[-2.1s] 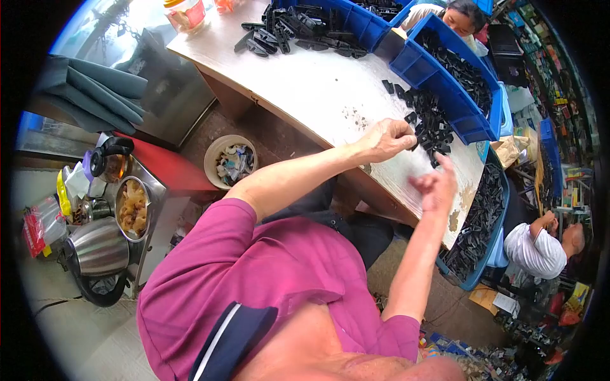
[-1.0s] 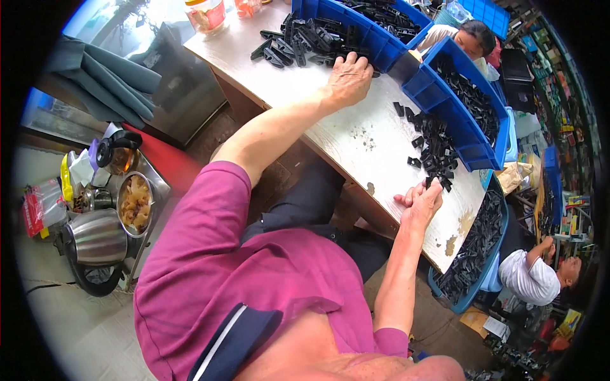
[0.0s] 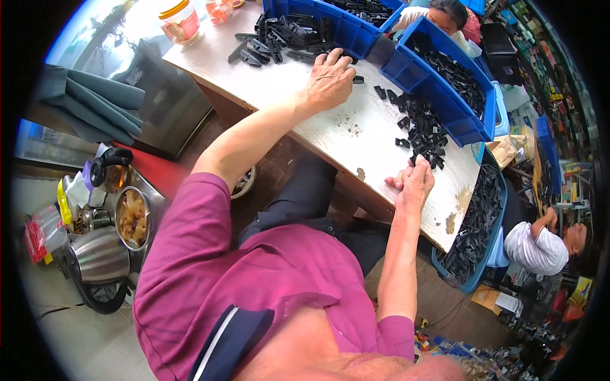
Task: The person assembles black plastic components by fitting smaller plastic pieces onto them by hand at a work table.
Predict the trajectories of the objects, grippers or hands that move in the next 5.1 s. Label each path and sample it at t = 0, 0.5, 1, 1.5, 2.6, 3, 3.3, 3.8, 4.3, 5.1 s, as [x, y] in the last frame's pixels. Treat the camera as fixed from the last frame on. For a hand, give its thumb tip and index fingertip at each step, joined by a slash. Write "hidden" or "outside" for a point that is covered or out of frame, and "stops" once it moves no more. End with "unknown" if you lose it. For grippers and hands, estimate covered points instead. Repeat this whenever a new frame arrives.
black plastic clip body: [356, 80] [379, 112] [405, 159] [405, 157] hidden hidden hidden hidden hidden hidden
black plastic clip body: hidden [341, 90] [341, 90] [341, 90] [341, 90] [341, 90] [341, 90] [349, 93] [363, 113] [406, 155]
left hand: [349, 79]/[350, 73] [381, 116]/[376, 108] [404, 146]/[395, 153] [405, 138]/[398, 150] [391, 101]/[392, 99] [416, 139]/[410, 144] [416, 150]/[412, 163] [338, 91]/[349, 85] [362, 117]/[359, 109] [407, 152]/[403, 152]
right hand: [426, 156]/[411, 163] [425, 158]/[413, 165] [423, 157]/[415, 170] [423, 160]/[414, 168] [488, 204]/[480, 205] [418, 154]/[415, 149] [413, 151]/[405, 156] [418, 152]/[408, 161] [422, 153]/[413, 163] [420, 160]/[411, 157]

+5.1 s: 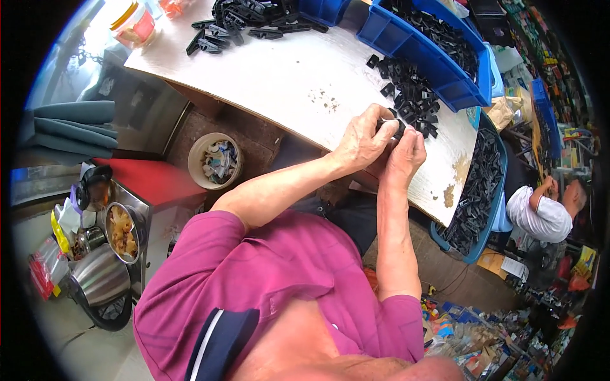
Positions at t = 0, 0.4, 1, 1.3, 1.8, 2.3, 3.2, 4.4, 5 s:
left hand: [394, 123]/[390, 122] [385, 121]/[378, 120] [377, 111]/[372, 115] [396, 122]/[390, 121] [395, 124]/[390, 124] [377, 117]/[385, 111] [382, 107]/[388, 96] [388, 122]/[393, 115] [381, 122]/[380, 120]
right hand: [410, 129]/[399, 127] [408, 123]/[393, 128] [406, 124]/[392, 132] [409, 130]/[396, 136] [407, 128]/[395, 136] [490, 179]/[478, 176] [427, 136]/[422, 139] [398, 112]/[393, 119] [398, 113]/[389, 125]

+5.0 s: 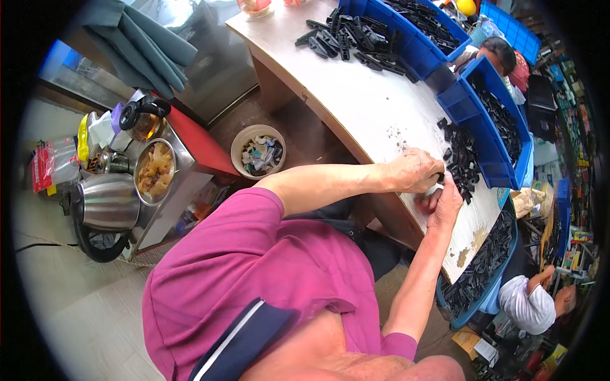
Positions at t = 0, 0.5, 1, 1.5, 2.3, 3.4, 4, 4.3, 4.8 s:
black plastic clip body: hidden hidden [381, 100] [397, 123] [422, 167] [459, 197] hidden hidden hidden
left hand: [434, 177]/[434, 175] [329, 56]/[337, 47] [372, 97]/[375, 92] [388, 115]/[389, 113] [423, 164]/[420, 157] [442, 122]/[445, 116] [447, 146]/[445, 147] [451, 174]/[449, 179] [447, 168]/[442, 177]
right hand: [450, 175]/[438, 182] [450, 177]/[436, 189] [450, 180]/[436, 188] [451, 181]/[437, 187] [452, 188]/[439, 189] [470, 206]/[456, 208] [476, 200]/[471, 199] [456, 181]/[452, 180] [449, 180]/[441, 181]

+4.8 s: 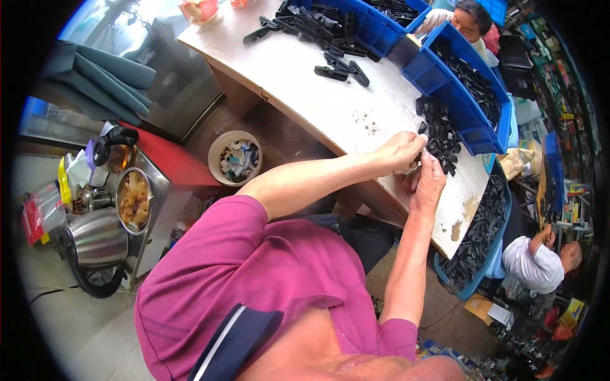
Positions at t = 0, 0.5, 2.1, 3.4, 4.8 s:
black plastic clip body: [331, 73] hidden [417, 163] hidden hidden
black plastic clip body: [359, 73] [359, 73] [359, 73] [359, 73] [381, 87]
left hand: [421, 140]/[419, 150] [338, 93]/[330, 79] [419, 155]/[415, 152] [435, 169]/[439, 156] [381, 93]/[379, 84]
right hand: [425, 152]/[418, 155] [432, 154]/[421, 164] [435, 163]/[424, 163] [438, 162]/[430, 169] [438, 164]/[423, 170]

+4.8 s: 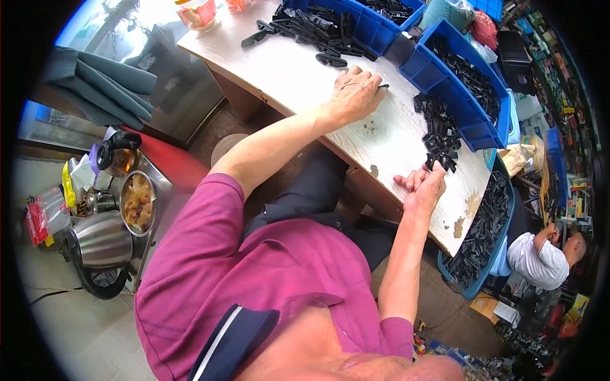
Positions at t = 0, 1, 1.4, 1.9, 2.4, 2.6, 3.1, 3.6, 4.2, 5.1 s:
black plastic clip body: [380, 87] [402, 141] [416, 158] [419, 163] [419, 171] [416, 166] [422, 169] [470, 189] hidden hidden
small black plastic piece: hidden hidden hidden hidden hidden hidden hidden hidden [440, 159] [434, 172]
left hand: [380, 92]/[378, 84] [403, 140]/[398, 137] [417, 146]/[411, 150] [417, 146]/[415, 152] [416, 165]/[415, 156] [415, 149]/[408, 153] [423, 159]/[420, 155] [421, 133]/[421, 132] [434, 159]/[438, 150] [345, 74]/[346, 70]
right hand: [438, 162]/[424, 168] [439, 163]/[425, 170] [439, 164]/[426, 171] [436, 166]/[425, 173] [434, 170]/[422, 175] [434, 168]/[421, 173] [433, 168]/[420, 175] [476, 196]/[464, 197] [447, 163]/[434, 167] [445, 168]/[431, 176]

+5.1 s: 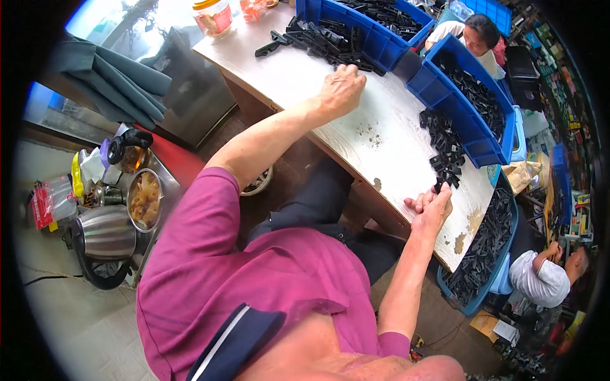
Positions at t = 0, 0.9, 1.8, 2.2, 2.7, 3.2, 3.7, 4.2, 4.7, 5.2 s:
black plastic clip body: [339, 69] [400, 94] [429, 182] [435, 190] [466, 204] hidden hidden hidden hidden hidden
black plastic clip body: [267, 49] [267, 49] [267, 49] [267, 49] [267, 49] [267, 49] [267, 49] [300, 61] [341, 80] [387, 132]
left hand: [355, 89]/[357, 85] [397, 84]/[389, 83] [426, 170]/[420, 176] [438, 185]/[433, 186] [434, 155]/[432, 153] [441, 166]/[436, 166] [440, 192]/[441, 181] [276, 52]/[268, 45] [343, 88]/[344, 69] [392, 135]/[383, 128]
right hand: [448, 184]/[434, 192] [446, 185]/[433, 192] [448, 188]/[434, 196] [447, 192]/[435, 195] [477, 212]/[464, 209] [475, 208]/[463, 204] [450, 186]/[438, 182] [447, 183]/[434, 194] stops

